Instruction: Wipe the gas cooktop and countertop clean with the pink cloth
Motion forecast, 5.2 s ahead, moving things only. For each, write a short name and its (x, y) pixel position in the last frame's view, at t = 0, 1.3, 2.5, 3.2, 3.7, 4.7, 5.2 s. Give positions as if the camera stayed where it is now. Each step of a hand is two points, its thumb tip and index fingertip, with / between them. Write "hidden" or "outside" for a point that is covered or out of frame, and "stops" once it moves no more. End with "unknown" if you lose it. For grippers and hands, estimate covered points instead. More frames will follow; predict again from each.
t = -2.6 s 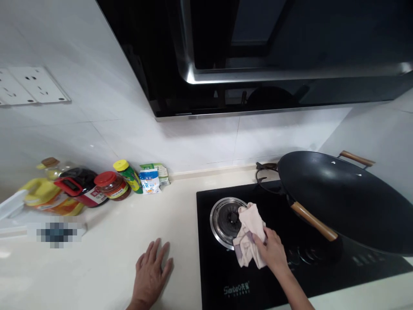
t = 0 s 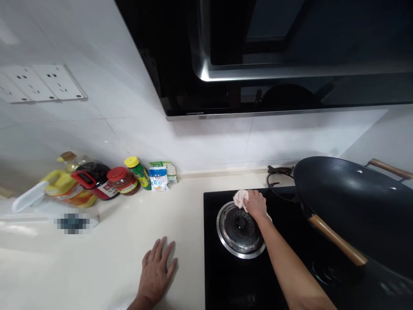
pink cloth: (247, 202) (227, 282) (276, 223) (262, 265) (224, 248) (233, 195) (264, 211)
right hand: (246, 198)/(247, 194) (225, 277)/(223, 270) (257, 214)/(256, 206) (261, 289)/(249, 263) (213, 258)/(208, 242) (231, 198)/(228, 195) (255, 212)/(254, 207)

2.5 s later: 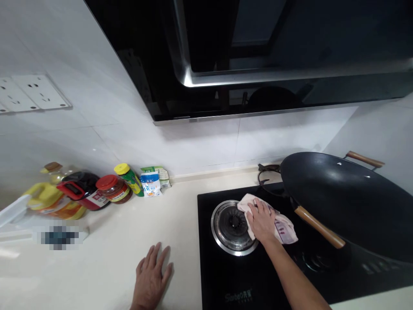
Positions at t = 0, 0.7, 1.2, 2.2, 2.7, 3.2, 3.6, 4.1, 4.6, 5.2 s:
pink cloth: (268, 219) (257, 261) (219, 249) (226, 195) (256, 208) (254, 246) (217, 261) (205, 218) (210, 210) (228, 264)
right hand: (250, 212)/(249, 204) (258, 285)/(244, 261) (208, 260)/(203, 244) (225, 198)/(221, 196) (248, 210)/(247, 205) (238, 258)/(241, 242) (210, 268)/(207, 249) (198, 219)/(199, 208) (201, 213)/(204, 203) (228, 278)/(223, 262)

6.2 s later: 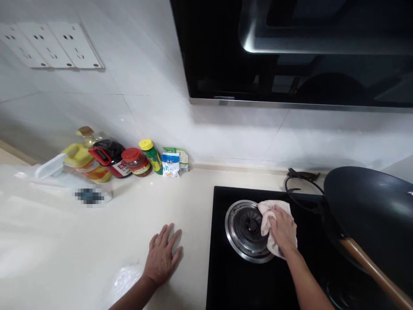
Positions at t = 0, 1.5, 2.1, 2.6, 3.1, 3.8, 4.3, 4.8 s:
pink cloth: (275, 224) (248, 267) (283, 254) (260, 208) (226, 223) (272, 268) (288, 249) (268, 207)
right hand: (273, 217)/(269, 211) (249, 271)/(245, 262) (279, 235)/(276, 233) (253, 198)/(252, 196) (210, 220)/(210, 211) (265, 258)/(261, 248) (284, 235)/(290, 227) (262, 198)/(267, 191)

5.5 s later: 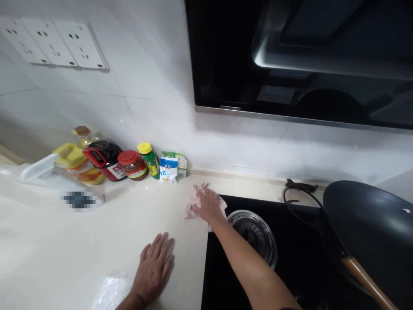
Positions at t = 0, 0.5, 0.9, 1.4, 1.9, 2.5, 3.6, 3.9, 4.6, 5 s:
pink cloth: (205, 205) (191, 276) (209, 272) (211, 261) (241, 198) (179, 220) (200, 239) (202, 304) (279, 277) (287, 242)
left hand: (169, 257)/(173, 240) (166, 256)/(172, 239) (170, 255)/(174, 240) (171, 255)/(174, 241) (169, 259)/(174, 242) (169, 259)/(166, 239) (167, 253)/(167, 240) (167, 252)/(167, 237) stops
right hand: (192, 207)/(197, 195) (184, 288)/(180, 271) (224, 241)/(218, 225) (201, 273)/(200, 254) (234, 192)/(241, 187) (168, 232)/(170, 216) (193, 243)/(196, 229) outside/(203, 306) (277, 273)/(279, 263) (283, 234)/(290, 227)

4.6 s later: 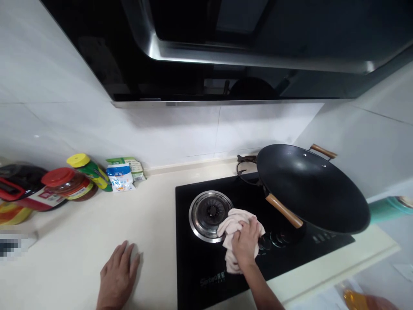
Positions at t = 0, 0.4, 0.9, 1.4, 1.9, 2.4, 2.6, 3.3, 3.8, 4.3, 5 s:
pink cloth: (239, 235) (243, 207) (220, 181) (193, 184) (152, 207) (145, 243) (145, 241) (158, 198) (137, 226) (82, 246) (117, 230)
left hand: (133, 260)/(133, 247) (134, 262)/(133, 248) (136, 266)/(133, 251) (141, 265)/(137, 251) (138, 266)/(134, 250) (135, 264)/(132, 247) (153, 245)/(148, 227) (169, 199)/(167, 187) (145, 231)/(145, 214) (93, 247)/(92, 229) unknown
right hand: (237, 233)/(239, 225) (239, 202)/(244, 195) (217, 178)/(219, 172) (184, 179)/(193, 174) (144, 215)/(148, 201) (177, 232)/(174, 226) (180, 234)/(179, 223) (184, 235)/(181, 224) (185, 235)/(184, 224) (185, 235)/(185, 225) (184, 234)/(182, 224)

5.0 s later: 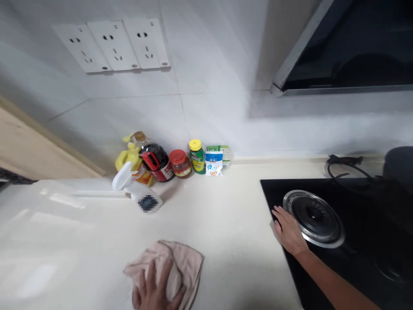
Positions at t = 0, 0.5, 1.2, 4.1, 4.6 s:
pink cloth: (217, 204) (233, 200) (258, 217) outside (401, 231)
right hand: (276, 222)/(270, 212) (274, 218)/(269, 209) (276, 215)/(274, 205) outside (383, 220)/(392, 219)

